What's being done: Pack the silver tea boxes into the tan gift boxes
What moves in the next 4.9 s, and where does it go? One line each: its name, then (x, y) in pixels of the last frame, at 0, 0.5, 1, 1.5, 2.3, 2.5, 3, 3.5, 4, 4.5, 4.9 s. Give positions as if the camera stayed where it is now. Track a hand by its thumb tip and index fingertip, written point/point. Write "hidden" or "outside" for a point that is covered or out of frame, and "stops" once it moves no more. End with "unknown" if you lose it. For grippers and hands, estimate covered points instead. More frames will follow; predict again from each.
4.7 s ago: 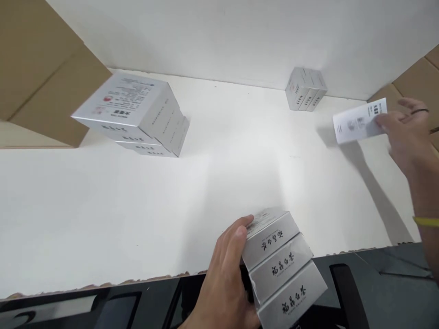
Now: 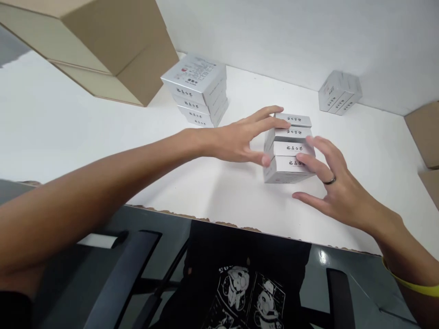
silver tea box: (292, 121) (289, 113) (291, 113) (291, 113) (300, 127) (297, 122) (289, 116) (307, 125) (306, 126) (308, 129) (303, 128)
silver tea box: (292, 133) (287, 134) (289, 133) (295, 139) (295, 139) (295, 139) (295, 139) (297, 138) (303, 139) stops
silver tea box: (292, 149) (291, 159) (291, 158) (291, 157) (293, 160) (292, 161) (294, 162) (293, 158) (297, 157) (300, 156) (302, 153)
silver tea box: (291, 167) (291, 184) (294, 186) (295, 187) (295, 188) (295, 189) (297, 191) (296, 185) (294, 176) (301, 172) (302, 170)
left hand: (270, 172)/(290, 129) (278, 142)/(287, 118) (284, 138)/(291, 113) (280, 147)/(285, 98) (276, 159)/(290, 121) (277, 152)/(288, 116) (283, 145)/(285, 109) (296, 147)/(297, 134) (304, 147)/(286, 132) (283, 194)/(297, 136) (284, 190)/(305, 121)
right hand: (296, 192)/(298, 154) (297, 203)/(303, 177) (300, 201)/(305, 179) (301, 201)/(307, 178) (307, 198)/(310, 179) (308, 199)/(309, 180) (309, 199)/(310, 181) (307, 195)/(313, 173) (302, 190)/(308, 162) (297, 195)/(321, 153) (291, 194)/(317, 119)

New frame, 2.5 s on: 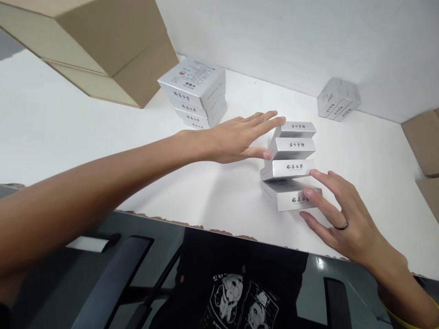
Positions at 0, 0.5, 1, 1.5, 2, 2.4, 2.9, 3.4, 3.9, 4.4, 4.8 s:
silver tea box: (296, 129) (288, 123) (306, 133) (306, 133) (307, 136) (302, 135) (302, 134) (302, 136) (303, 132) stops
silver tea box: (294, 145) (294, 146) (296, 145) (302, 147) (302, 150) (301, 147) (302, 146) (303, 148) (304, 143) stops
silver tea box: (291, 168) (292, 169) (291, 165) (296, 165) (298, 163) (300, 160) (301, 160) (302, 163) (302, 159) stops
silver tea box: (294, 197) (295, 199) (294, 193) (292, 183) (300, 180) (301, 177) (302, 177) (300, 181) (300, 191) (301, 181) (301, 180)
left hand: (275, 158)/(287, 122) (282, 152)/(285, 115) (294, 155)/(296, 141) (303, 155)/(285, 139) (281, 202)/(296, 143) (282, 198)/(304, 128) (267, 209)/(295, 122) (288, 175)/(295, 131) (292, 163)/(288, 126) (290, 167)/(286, 127) (290, 166)/(287, 127)
right hand: (306, 207)/(308, 190) (307, 208)/(309, 191) (306, 203)/(311, 182) (300, 198)/(307, 170) (295, 203)/(320, 162) (289, 202)/(316, 126) (294, 211)/(331, 132) (301, 210)/(322, 180) (302, 227)/(323, 203) (304, 218)/(321, 191) (305, 214)/(318, 187)

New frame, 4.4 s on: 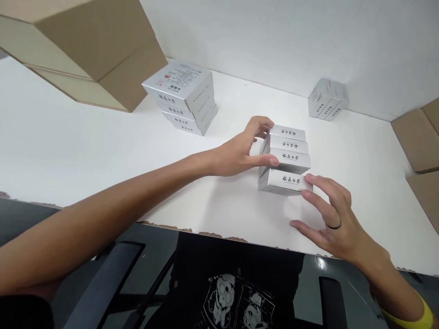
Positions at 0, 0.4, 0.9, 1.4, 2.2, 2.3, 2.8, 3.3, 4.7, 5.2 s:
silver tea box: (288, 133) (288, 132) (288, 131) (290, 133) (290, 127) (291, 128) (294, 135) (294, 130) (291, 134) (288, 121)
silver tea box: (289, 144) (289, 143) (289, 143) (290, 146) (291, 141) (291, 142) (292, 147) (292, 145) (291, 146) (289, 128)
silver tea box: (289, 159) (289, 158) (290, 158) (291, 160) (288, 168) (288, 168) (287, 160) (288, 162) (291, 159) (291, 135)
silver tea box: (288, 181) (288, 179) (288, 180) (285, 178) (285, 184) (285, 184) (284, 178) (285, 179) (291, 175) (291, 152)
left hand: (276, 167)/(273, 128) (276, 167)/(274, 127) (278, 165)/(273, 127) (280, 141)/(273, 128) (284, 132)/(275, 125) (285, 135)/(276, 127) (279, 137)/(283, 139) (281, 140)/(290, 128) (278, 201)/(294, 131) (282, 178)/(279, 116)
right hand: (293, 217)/(304, 190) (294, 214)/(302, 187) (293, 215)/(301, 189) (291, 215)/(303, 180) (294, 221)/(301, 191) (293, 219)/(300, 190) (285, 214)/(293, 177) (288, 217)/(295, 180) (281, 192)/(300, 129) (283, 174)/(305, 113)

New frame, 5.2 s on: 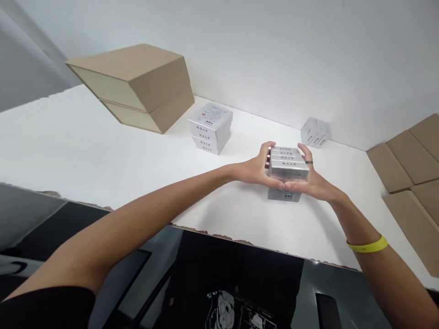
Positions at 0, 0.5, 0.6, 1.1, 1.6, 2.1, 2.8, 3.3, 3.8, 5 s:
silver tea box: (285, 149) hidden hidden hidden hidden hidden (281, 205) (264, 222) (272, 233) (290, 227)
silver tea box: (286, 154) hidden hidden hidden hidden hidden (279, 199) (277, 203) (273, 224) (289, 204)
silver tea box: (287, 158) hidden hidden hidden hidden hidden (274, 192) (272, 192) (280, 208) (265, 170)
silver tea box: (288, 171) (278, 160) (275, 167) (270, 183) (273, 186) (274, 191) (270, 180) (268, 179) (280, 190) (263, 157)
left hand: (282, 189)/(278, 144) (270, 161)/(272, 151) (269, 168)/(269, 156) (264, 180)/(273, 176) (269, 185)/(254, 171) (279, 201)/(272, 183) (273, 206)/(260, 170) (269, 203)/(260, 169) (271, 218)/(279, 180) (261, 179)/(257, 151)
right hand: (282, 186)/(297, 143) (298, 170)/(293, 160) (296, 182)/(295, 168) (285, 196)/(296, 184) (293, 196)/(290, 184) (287, 206)/(286, 190) (265, 222)/(285, 189) (258, 212)/(284, 193) (255, 222)/(291, 212) (275, 220)/(312, 214)

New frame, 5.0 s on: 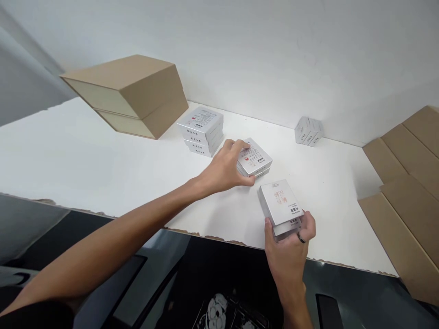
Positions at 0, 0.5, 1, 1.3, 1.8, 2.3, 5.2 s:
silver tea box: (283, 225) (287, 223) (284, 225) (284, 224) (286, 232) (306, 212) (280, 165)
silver tea box: (281, 202) (283, 202) (285, 203) (285, 204) (288, 211) (324, 193) (277, 174)
silver tea box: (254, 156) (253, 158) (248, 159) (254, 160) (256, 161) (256, 164) (271, 186)
left hand: (252, 179)/(248, 151) (254, 176)/(249, 154) (250, 175)/(242, 156) (255, 180)/(248, 158) (253, 181)/(251, 158) (247, 182)/(257, 159) (286, 177)/(274, 145)
right hand: (267, 219)/(304, 211) (271, 218)/(311, 209) (273, 218)/(302, 206) (274, 217)/(292, 206) (275, 228)/(297, 224) (329, 215)/(306, 200) (275, 173)/(281, 152)

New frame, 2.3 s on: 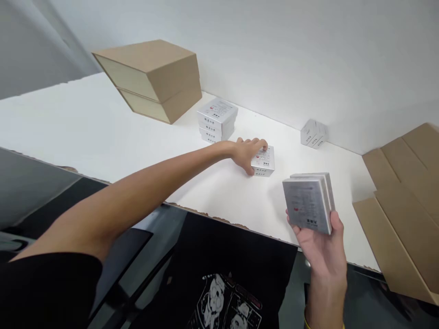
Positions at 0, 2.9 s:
silver tea box: (306, 205) (287, 160)
silver tea box: (325, 187) (284, 168)
silver tea box: (263, 158) (277, 178)
left hand: (253, 174)/(264, 153) (293, 171)/(283, 141)
right hand: (327, 208)/(307, 195) (282, 167)/(288, 149)

